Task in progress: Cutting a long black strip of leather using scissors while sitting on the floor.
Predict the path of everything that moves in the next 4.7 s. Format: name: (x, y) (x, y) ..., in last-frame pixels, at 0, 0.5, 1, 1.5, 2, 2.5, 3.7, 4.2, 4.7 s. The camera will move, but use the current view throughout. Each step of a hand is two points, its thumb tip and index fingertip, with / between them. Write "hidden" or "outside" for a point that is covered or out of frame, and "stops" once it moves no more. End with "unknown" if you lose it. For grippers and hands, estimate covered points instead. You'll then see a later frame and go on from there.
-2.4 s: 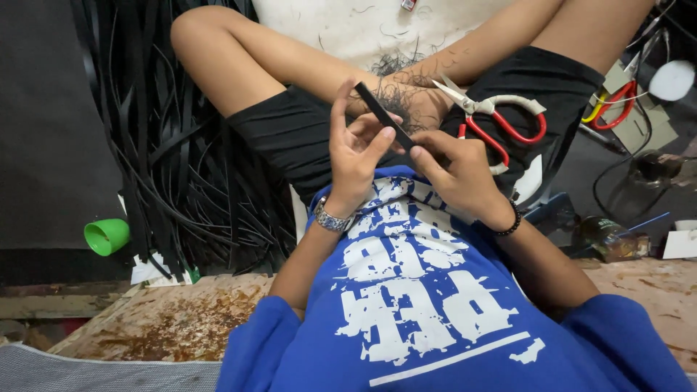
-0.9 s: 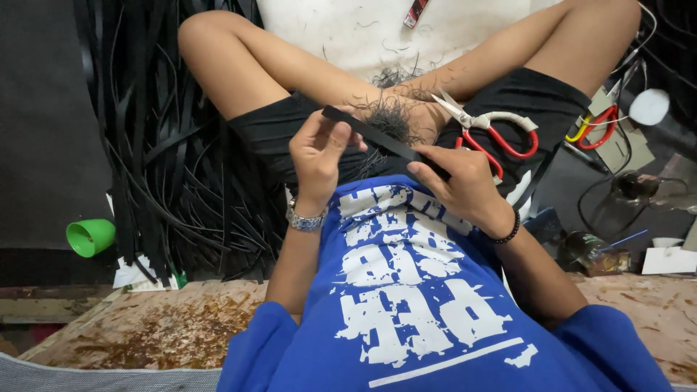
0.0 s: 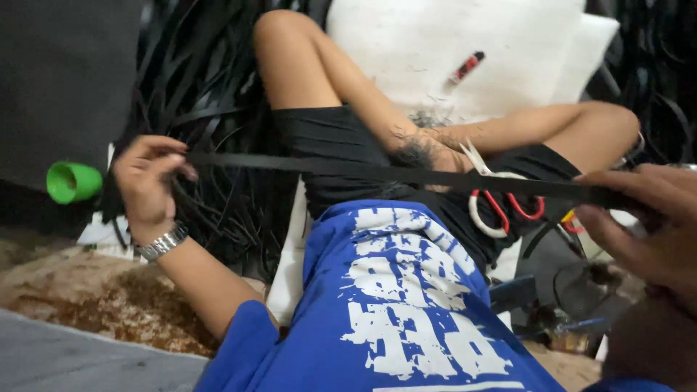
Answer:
long black leather strip: (392, 174) (182, 109) hidden hidden hidden hidden hidden hidden hidden
left hand: (173, 159)/(174, 146) (62, 168)/(42, 163) (189, 149)/(167, 146) (365, 71)/(368, 59) (497, 41)/(507, 31) (486, 21)/(496, 13) (480, 96)/(496, 97) (401, 131)/(410, 143) (399, 36)/(411, 32)

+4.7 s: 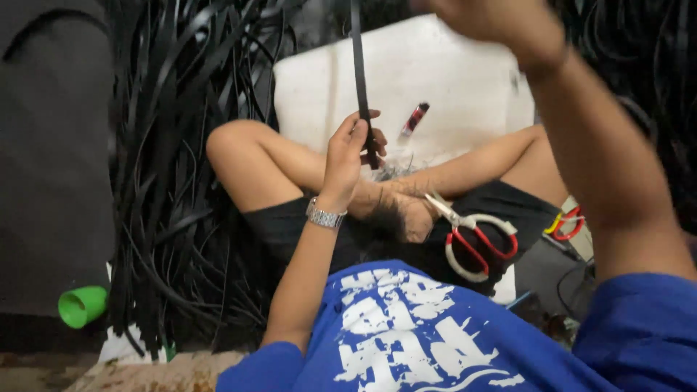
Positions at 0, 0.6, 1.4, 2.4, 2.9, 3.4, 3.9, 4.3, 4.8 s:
long black leather strip: (358, 60) (373, 133) (358, 188) (347, 200) (359, 199) (372, 200) (381, 203) (364, 208) (368, 207)
scissors with red and white handles: (468, 231) (471, 200) (441, 243) (441, 243) (437, 244) (437, 245) (442, 240) (454, 245) (435, 243)
left hand: (364, 121)/(378, 113) (397, 181)/(389, 142) (402, 238)/(376, 189) (394, 236)/(358, 195) (407, 244)/(373, 198) (418, 251)/(390, 202) (410, 244)/(389, 198) (372, 223)/(344, 182) (389, 233)/(357, 197)
right hand: (432, 30)/(444, 16) (485, 234)/(485, 187) (433, 283)/(439, 245) (436, 271)/(437, 246) (435, 272)/(433, 248) (431, 271)/(431, 245) (435, 264)/(434, 252) (445, 270)/(441, 258) (431, 267)/(435, 251)

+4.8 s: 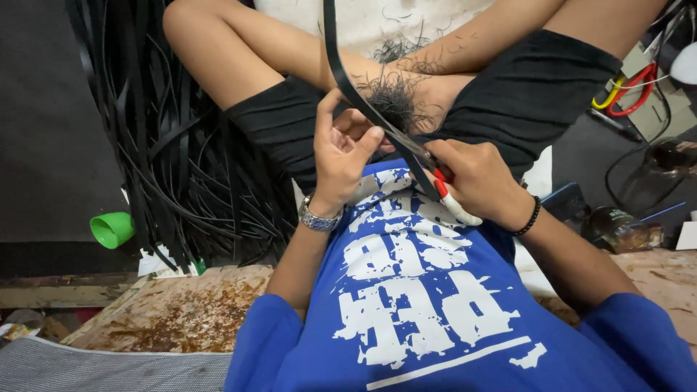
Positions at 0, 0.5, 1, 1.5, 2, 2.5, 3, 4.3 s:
long black leather strip: (354, 98) (355, 102) (366, 107) (372, 111) (378, 101) (370, 100) (367, 106) (372, 104)
scissors with red and white handles: (435, 169) (435, 170) (433, 169) (433, 166) (448, 171) (442, 166) (439, 164) (452, 167)
left hand: (376, 130)/(343, 85) (379, 133)/(347, 87) (392, 143)/(363, 94) (400, 150)/(373, 101) (381, 116)/(366, 71) (380, 116)/(347, 78) (378, 125)/(347, 87) (371, 111)/(342, 77)
right hand: (420, 174)/(427, 159) (426, 174)/(433, 161) (428, 168)/(432, 157) (425, 166)/(433, 159) (425, 172)/(428, 169) (426, 168)/(439, 154) (424, 163)/(439, 155) (433, 170)/(443, 156)

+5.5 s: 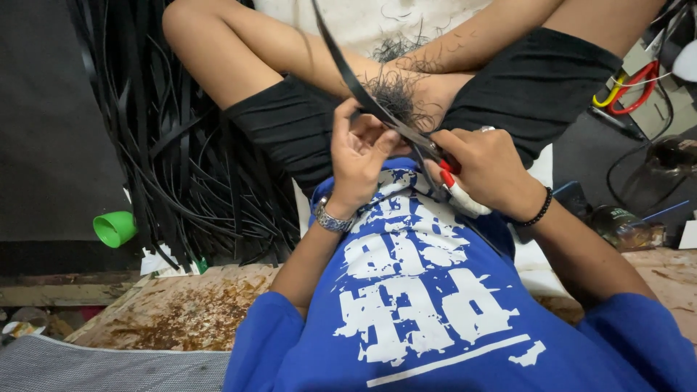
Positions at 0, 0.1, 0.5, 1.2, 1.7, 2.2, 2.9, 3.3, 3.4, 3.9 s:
scissors with red and white handles: (442, 161) (441, 160) (438, 158) (450, 171) (443, 163) (434, 159) (447, 151) (458, 154) (455, 158) (437, 159)
left hand: (394, 133)/(363, 97) (396, 135)/(366, 98) (401, 138)/(374, 101) (377, 114)/(363, 85) (382, 117)/(359, 91) (394, 131)/(371, 102) (401, 139)/(381, 106) (360, 102)/(343, 71) (358, 102)/(338, 71) (381, 121)/(358, 92)
right hand: (427, 166)/(441, 152) (424, 162)/(441, 153) (430, 158)/(439, 148) (428, 169)/(433, 166) (427, 169)/(441, 153) (421, 161)/(437, 150) (425, 151)/(435, 151) (431, 160)/(440, 165) (435, 162)/(445, 157) (421, 161)/(440, 156)

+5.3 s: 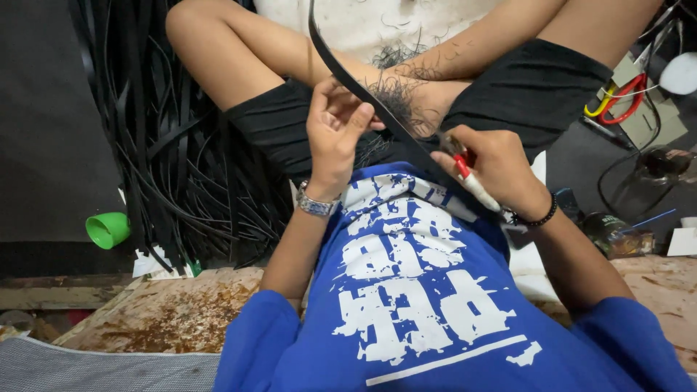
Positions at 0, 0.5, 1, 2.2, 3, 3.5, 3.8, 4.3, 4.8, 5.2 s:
scissors with red and white handles: (458, 160) (438, 162) (435, 160) (464, 158) (435, 161) (434, 159) (453, 151) (467, 161) (447, 165) (444, 165)
left hand: (366, 105)/(347, 79) (382, 122)/(359, 95) (391, 128)/(366, 97) (370, 108)/(356, 80) (390, 129)/(371, 100) (401, 138)/(384, 108) (403, 139)/(387, 107) (363, 105)/(349, 77) (365, 110)/(346, 84) (376, 118)/(357, 94)
right hand: (439, 156)/(451, 152) (434, 163)/(444, 160) (434, 161)/(438, 154) (438, 159)/(443, 160) (426, 165)/(436, 153) (423, 160)/(439, 152) (426, 150)/(439, 159) (444, 164)/(448, 158) (436, 167)/(445, 156) (432, 168)/(444, 162)

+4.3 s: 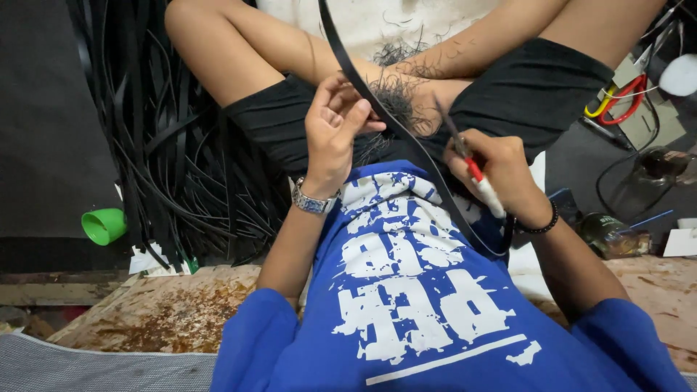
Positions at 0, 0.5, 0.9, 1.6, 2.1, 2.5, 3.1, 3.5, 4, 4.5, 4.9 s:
scissors with red and white handles: (468, 160) (448, 164) (445, 164) (441, 160) (460, 148) (465, 164) (445, 166) (443, 164) (439, 160) (450, 162) (459, 166)
left hand: (365, 103)/(351, 74) (367, 108)/(348, 81) (378, 116)/(359, 92) (391, 128)/(373, 100) (405, 135)/(389, 106) (373, 105)/(360, 77) (379, 120)/(359, 95) (396, 131)/(375, 99) (403, 138)/(387, 106) (395, 126)/(383, 94) (362, 100)/(342, 62)
right hand: (446, 163)/(450, 157) (437, 166)/(446, 155) (433, 168)/(446, 161) (441, 160)/(445, 155) (433, 145)/(442, 148) (435, 161)/(443, 166) (430, 166)/(445, 164) (430, 164)/(446, 160) (433, 162)/(442, 154) (427, 159)/(434, 163) (441, 167)/(445, 155)

